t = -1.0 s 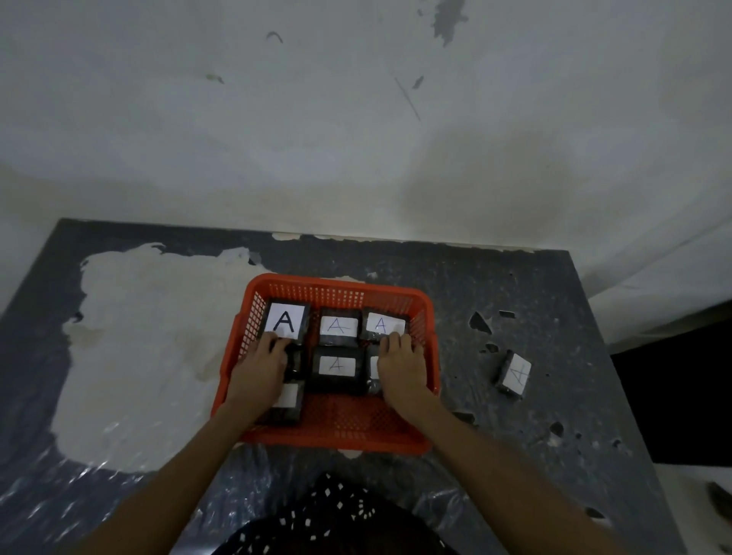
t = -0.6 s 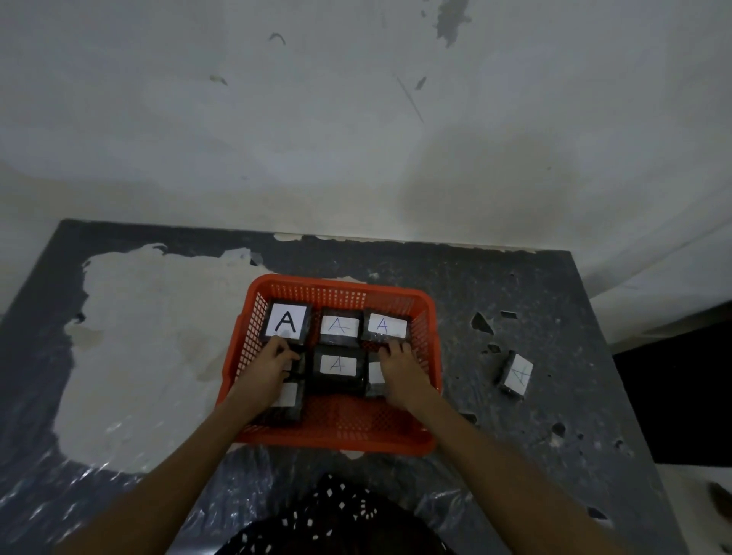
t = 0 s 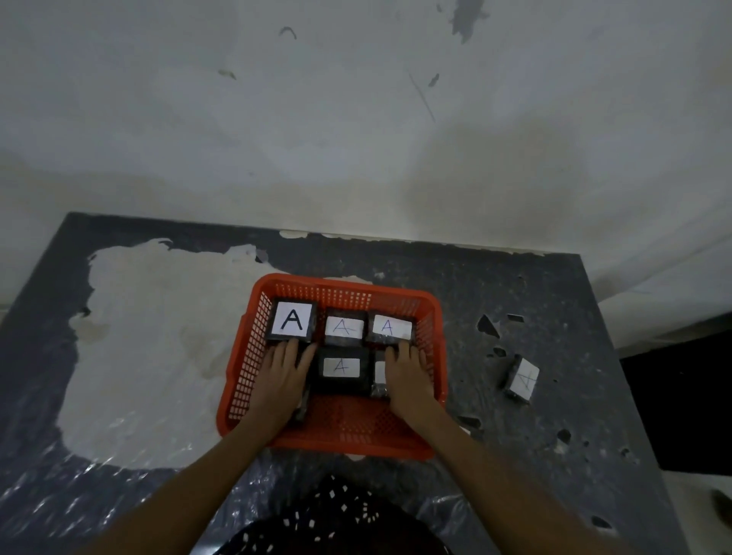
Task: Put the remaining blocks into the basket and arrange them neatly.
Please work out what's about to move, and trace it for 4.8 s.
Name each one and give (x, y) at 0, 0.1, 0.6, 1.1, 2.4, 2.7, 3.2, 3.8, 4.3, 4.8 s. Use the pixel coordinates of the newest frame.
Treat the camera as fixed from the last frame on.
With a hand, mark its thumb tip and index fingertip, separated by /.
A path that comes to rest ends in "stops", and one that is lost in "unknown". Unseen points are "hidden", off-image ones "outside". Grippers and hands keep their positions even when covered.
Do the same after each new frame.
black block with white A label: (522, 379) (522, 379) (522, 379) (522, 379) (523, 376) (515, 377) (427, 358) (337, 410) stops
black block with white A label: hidden hidden hidden hidden (454, 436) (454, 436) (454, 436) (455, 433) (488, 384) (379, 419)
left hand: (294, 403)/(300, 360) (303, 404)/(317, 355) (307, 385)/(321, 345) (307, 385)/(320, 345) (329, 397)/(342, 359) (324, 398)/(339, 364) (376, 419)/(368, 355) (332, 418)/(344, 380) (325, 424)/(339, 387) (329, 413)/(334, 385)
right hand: (396, 391)/(390, 348) (396, 391)/(390, 348) (395, 390)/(385, 353) (395, 382)/(391, 338) (494, 392)/(530, 385) (493, 391)/(523, 360) (400, 373)/(428, 334) (447, 439)/(457, 405) (476, 407)/(498, 375) (396, 420)/(389, 404)

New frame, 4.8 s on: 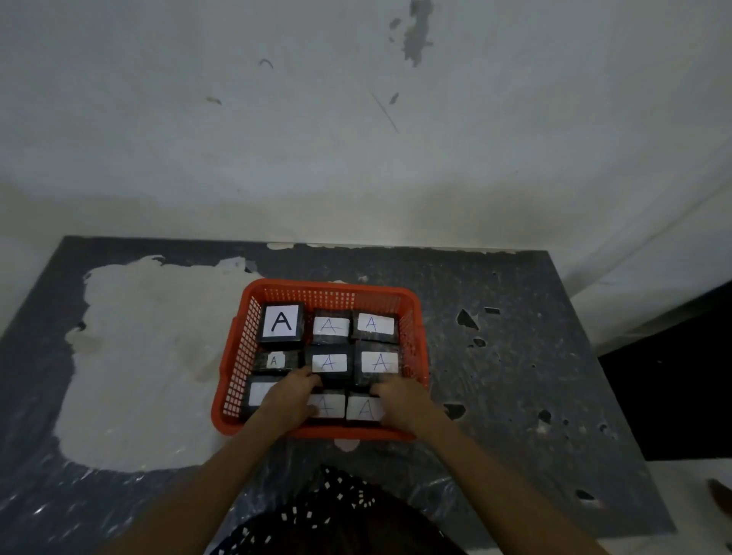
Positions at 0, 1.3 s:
left hand: (319, 406)/(323, 380) (247, 371)/(224, 347)
right hand: (383, 408)/(377, 394) (413, 359)/(420, 338)

